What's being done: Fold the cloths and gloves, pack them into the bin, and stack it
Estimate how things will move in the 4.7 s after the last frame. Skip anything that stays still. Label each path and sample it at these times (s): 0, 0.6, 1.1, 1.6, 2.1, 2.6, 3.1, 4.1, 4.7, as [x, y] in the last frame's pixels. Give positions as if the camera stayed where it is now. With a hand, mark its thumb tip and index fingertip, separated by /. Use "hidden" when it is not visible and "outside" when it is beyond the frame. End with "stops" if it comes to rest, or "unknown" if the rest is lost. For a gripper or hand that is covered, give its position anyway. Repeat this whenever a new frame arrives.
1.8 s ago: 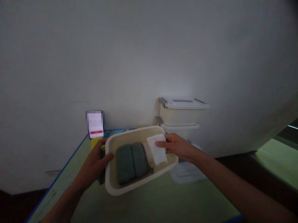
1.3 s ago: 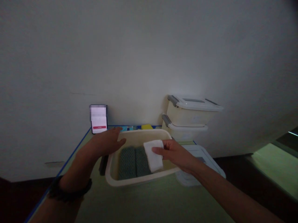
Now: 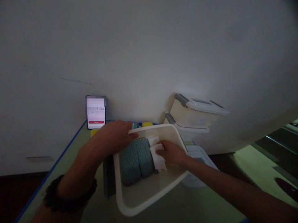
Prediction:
open cream plastic bin: [150, 168] [149, 168] [151, 170] [150, 170] [150, 168] [151, 168] [151, 170] [165, 172] [194, 161]
folded white cloth: [158, 155] [157, 155] [158, 150] [158, 157] [156, 156] [160, 154] [156, 153] [201, 159] [201, 159]
left hand: [137, 134]/[129, 134] [136, 134]/[128, 134] [137, 135]/[130, 134] [137, 135]/[130, 134] [136, 135]/[129, 135] [137, 136]/[129, 135] [137, 136]/[130, 135] [150, 137]/[144, 137] [189, 137]/[179, 135]
right hand: [158, 151]/[155, 147] [162, 149]/[159, 144] [161, 169]/[161, 172] [161, 149]/[154, 148] [157, 150]/[153, 145] [160, 146]/[156, 143] [157, 154]/[158, 152] [179, 146]/[167, 139] [206, 150]/[199, 149]

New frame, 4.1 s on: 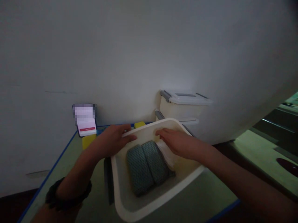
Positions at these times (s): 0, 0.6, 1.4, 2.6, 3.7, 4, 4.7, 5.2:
open cream plastic bin: [156, 168] [186, 153] [194, 156] stops
yellow and green sponge: [88, 142] [88, 142] [96, 146] [117, 153] [118, 147] [118, 148] [119, 147] [121, 148]
left hand: [135, 136]/[132, 137] [176, 131]/[169, 131] [106, 133]/[103, 135] [109, 165]/[116, 148] [114, 157]/[112, 145] [115, 156]/[112, 145] [114, 155]/[114, 144] [114, 159]/[120, 151]
right hand: [166, 141]/[155, 137] [195, 141]/[190, 141] [134, 151]/[129, 151] [125, 159]/[124, 151] [124, 159]/[125, 145] [124, 160]/[125, 144] [125, 158]/[123, 145] [125, 156]/[127, 142]

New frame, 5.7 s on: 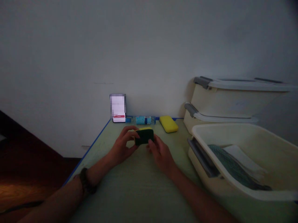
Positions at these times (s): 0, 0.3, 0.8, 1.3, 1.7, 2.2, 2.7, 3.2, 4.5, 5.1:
yellow and green sponge: [144, 136] [145, 137] [147, 138] [145, 143] [146, 144] [148, 140] [147, 140] [145, 139] [149, 139] [148, 140]

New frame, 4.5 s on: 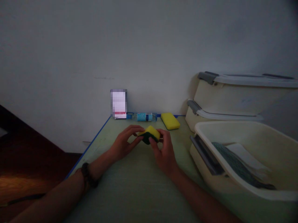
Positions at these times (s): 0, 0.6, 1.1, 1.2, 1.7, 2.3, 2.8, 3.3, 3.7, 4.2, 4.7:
open cream plastic bin: [247, 165] [247, 165] [247, 165] [247, 165] [247, 165] [247, 165] [247, 165] [247, 165] [247, 165] [247, 165] [238, 158]
yellow and green sponge: [150, 135] [150, 137] [150, 138] [150, 138] [149, 138] [148, 140] [147, 140] [148, 138] [155, 136] [238, 124] outside
left hand: [141, 138]/[144, 131] [141, 140]/[144, 135] [142, 140]/[143, 138] [142, 140]/[143, 139] [142, 140]/[145, 138] [140, 140]/[141, 140] [140, 139]/[140, 138] [142, 139]/[143, 132] [141, 134]/[143, 130] [191, 130]/[187, 124] [209, 129]/[201, 125]
right hand: [152, 140]/[155, 131] [150, 143]/[153, 135] [149, 144]/[152, 136] [149, 144]/[152, 136] [147, 145]/[152, 137] [147, 146]/[150, 137] [146, 146]/[150, 138] [150, 142]/[151, 132] [154, 138]/[156, 116] [197, 130]/[190, 115] [246, 128]/[245, 119]

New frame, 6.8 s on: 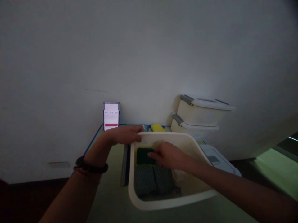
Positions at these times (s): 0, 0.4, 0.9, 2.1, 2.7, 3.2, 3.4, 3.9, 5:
open cream plastic bin: [169, 170] [158, 173] [162, 165] [218, 161] stops
yellow and green sponge: [145, 157] [201, 151] stops
yellow and green sponge: [157, 128] [157, 128] [157, 128] [157, 128] [160, 130] [155, 142] [152, 149] [152, 151] [153, 151]
left hand: [140, 141]/[142, 139] [136, 143]/[139, 141] [144, 134]/[142, 137] [166, 138]/[160, 145] [143, 141]/[140, 147] [141, 142]/[141, 144] [137, 148]/[143, 140] [153, 162]/[148, 135] [156, 163]/[153, 134]
right hand: [149, 155]/[158, 162] [157, 151]/[165, 156] [178, 140]/[175, 140] [201, 137]/[197, 140] [155, 145]/[154, 135] [153, 148]/[156, 147] [151, 154]/[153, 153] [162, 144]/[155, 149] [158, 148]/[151, 144]

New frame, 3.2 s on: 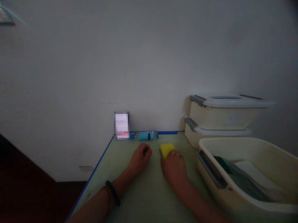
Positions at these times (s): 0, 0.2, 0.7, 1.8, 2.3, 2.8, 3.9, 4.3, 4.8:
yellow and green sponge: [167, 150] [164, 158] [163, 161] [163, 161] stops
left hand: [150, 151]/[150, 152] [146, 157]/[152, 149] [163, 175]/[156, 143] [165, 176]/[160, 143] [161, 163]/[161, 149] [159, 163]/[157, 168] [159, 164]/[156, 167] [156, 163]/[157, 167] [159, 164]/[158, 164]
right hand: [164, 157]/[167, 156] [161, 165]/[164, 163] [173, 153]/[165, 159] [166, 159]/[160, 154] [163, 163]/[163, 152] [162, 165]/[162, 155] [162, 164]/[162, 155] [163, 164]/[161, 156] [162, 164]/[163, 154]

